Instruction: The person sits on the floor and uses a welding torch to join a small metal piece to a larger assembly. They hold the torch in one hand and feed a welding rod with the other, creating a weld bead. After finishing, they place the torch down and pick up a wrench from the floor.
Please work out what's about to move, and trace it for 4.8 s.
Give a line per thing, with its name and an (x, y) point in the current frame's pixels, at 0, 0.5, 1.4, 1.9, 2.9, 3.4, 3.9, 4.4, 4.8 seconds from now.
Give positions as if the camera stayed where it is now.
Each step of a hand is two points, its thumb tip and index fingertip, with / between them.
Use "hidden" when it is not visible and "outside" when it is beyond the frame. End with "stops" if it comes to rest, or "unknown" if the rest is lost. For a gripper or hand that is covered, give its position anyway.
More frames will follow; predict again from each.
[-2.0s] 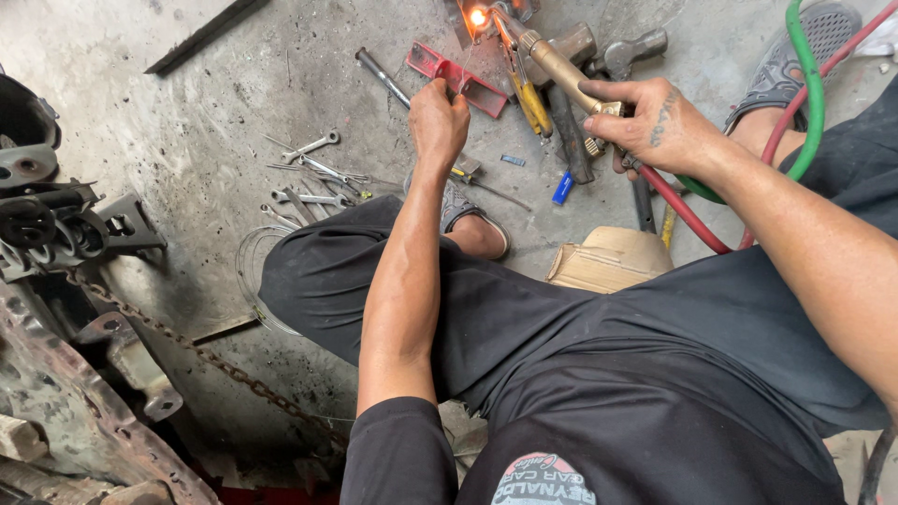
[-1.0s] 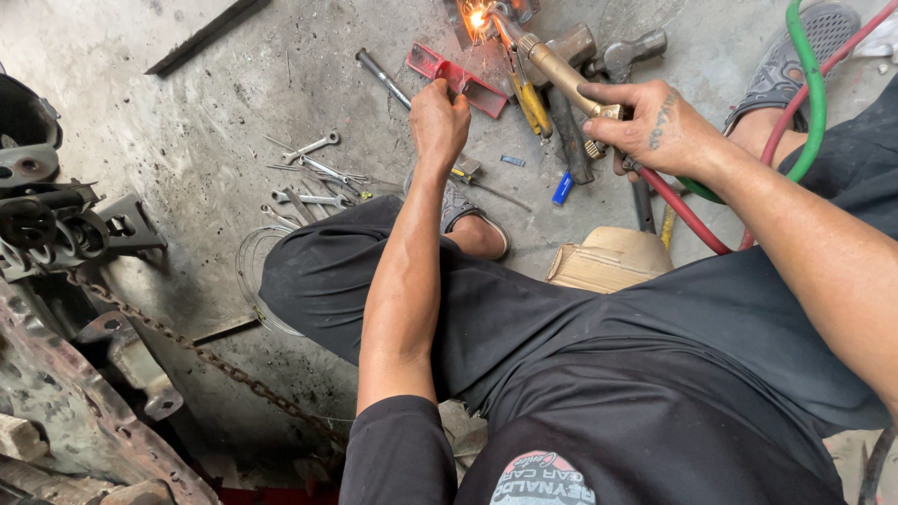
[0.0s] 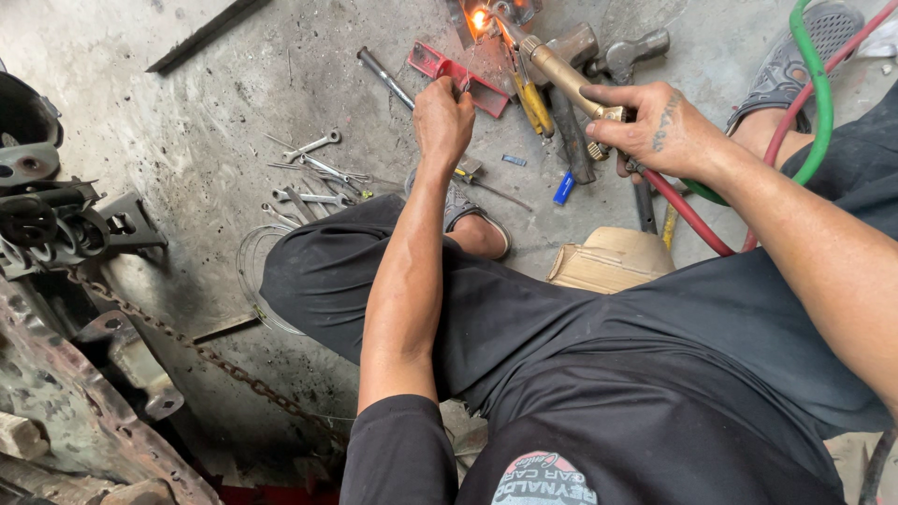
thin welding filler rod: (469, 74) (472, 75) (481, 68) (483, 66) (485, 59) (482, 59) (479, 59) (482, 52) (483, 52)
left hand: (465, 93)/(456, 97) (469, 91)/(460, 96) (483, 84)/(474, 91) (486, 84)/(476, 90) (490, 74)/(480, 82) (486, 76)/(480, 83) (481, 79)/(471, 86) (484, 75)/(479, 80) (485, 76)/(479, 80)
right hand: (592, 131)/(584, 90) (594, 130)/(588, 89) (607, 128)/(598, 85) (610, 129)/(601, 86) (615, 132)/(605, 89) (606, 137)/(596, 94) (595, 140)/(585, 95) (611, 139)/(603, 96) (610, 135)/(601, 94)

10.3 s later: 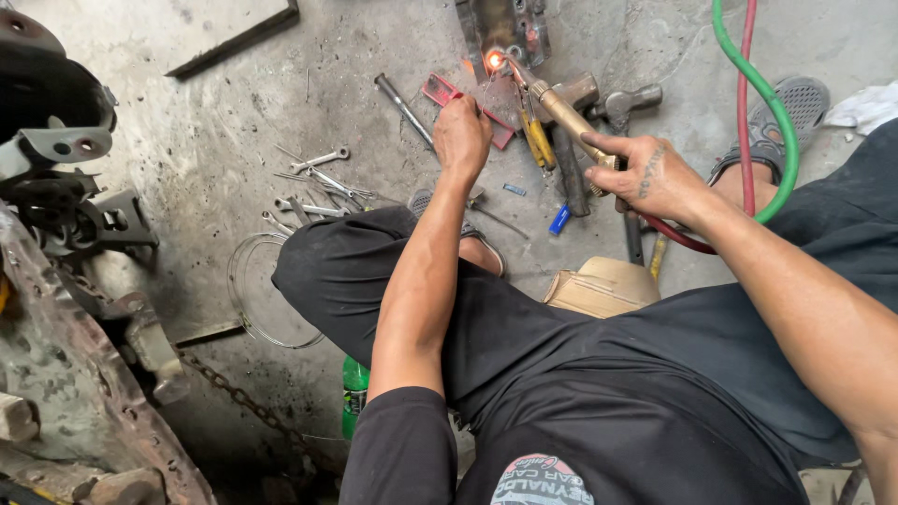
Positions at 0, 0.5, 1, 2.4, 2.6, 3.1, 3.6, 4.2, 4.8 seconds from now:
right hand: (591, 177)/(583, 136) (602, 177)/(593, 136) (604, 177)/(596, 137) (610, 175)/(607, 137) stops

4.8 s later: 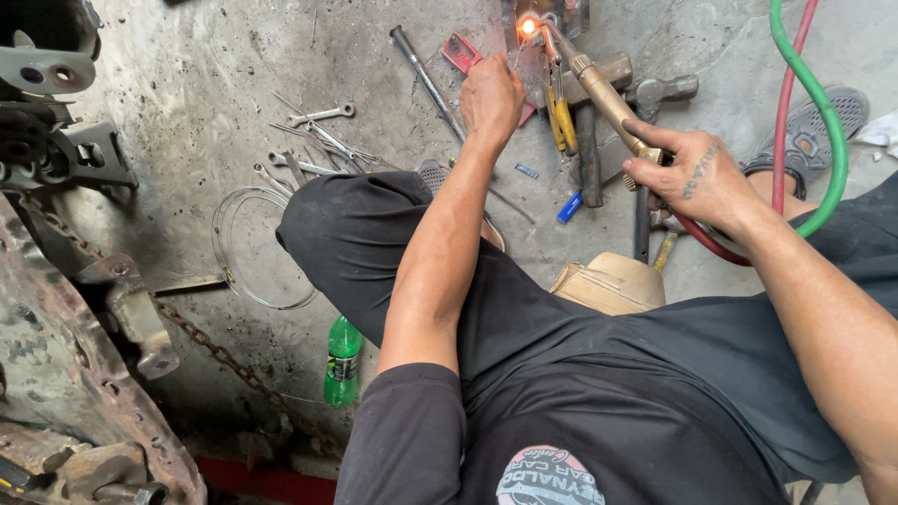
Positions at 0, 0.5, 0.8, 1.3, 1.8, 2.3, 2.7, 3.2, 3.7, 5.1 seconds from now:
left hand: (512, 72)/(506, 75) (512, 73)/(507, 73) (512, 73)/(506, 75) (512, 74)/(506, 77) (516, 83)/(508, 83) (511, 141)/(510, 132) (562, 141)/(555, 135) (621, 135)/(619, 124) (618, 123)/(628, 111) (614, 129)/(628, 122)
right hand: (628, 167)/(629, 127) (628, 169)/(629, 128) (627, 170)/(626, 128) (628, 169)/(627, 128) (627, 168)/(628, 127) (629, 157)/(627, 112) (631, 150)/(631, 104) (636, 144)/(636, 101) (632, 146)/(633, 101) (629, 154)/(629, 111)

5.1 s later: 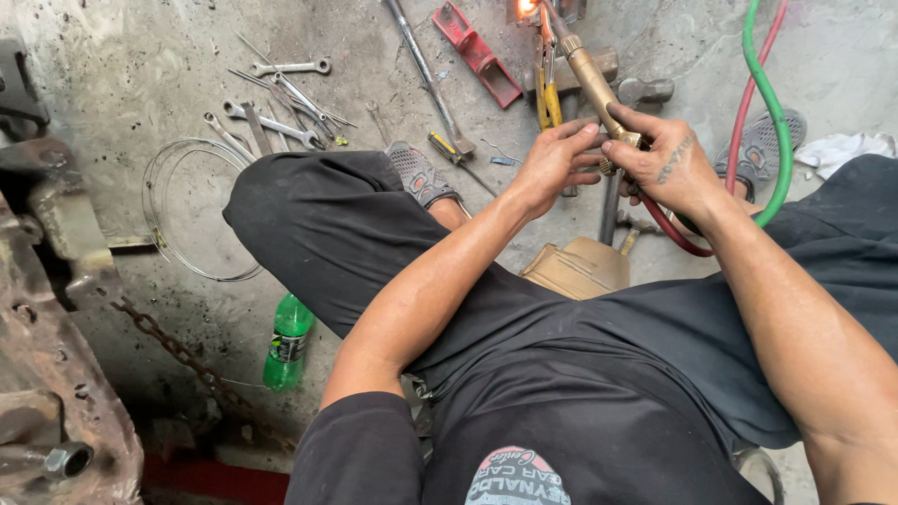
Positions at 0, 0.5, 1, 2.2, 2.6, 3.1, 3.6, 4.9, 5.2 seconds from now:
left hand: (589, 127)/(600, 123) (589, 130)/(598, 123) (590, 139)/(599, 129) (602, 158)/(616, 163) (604, 158)/(616, 162) (618, 167)/(630, 176) stops

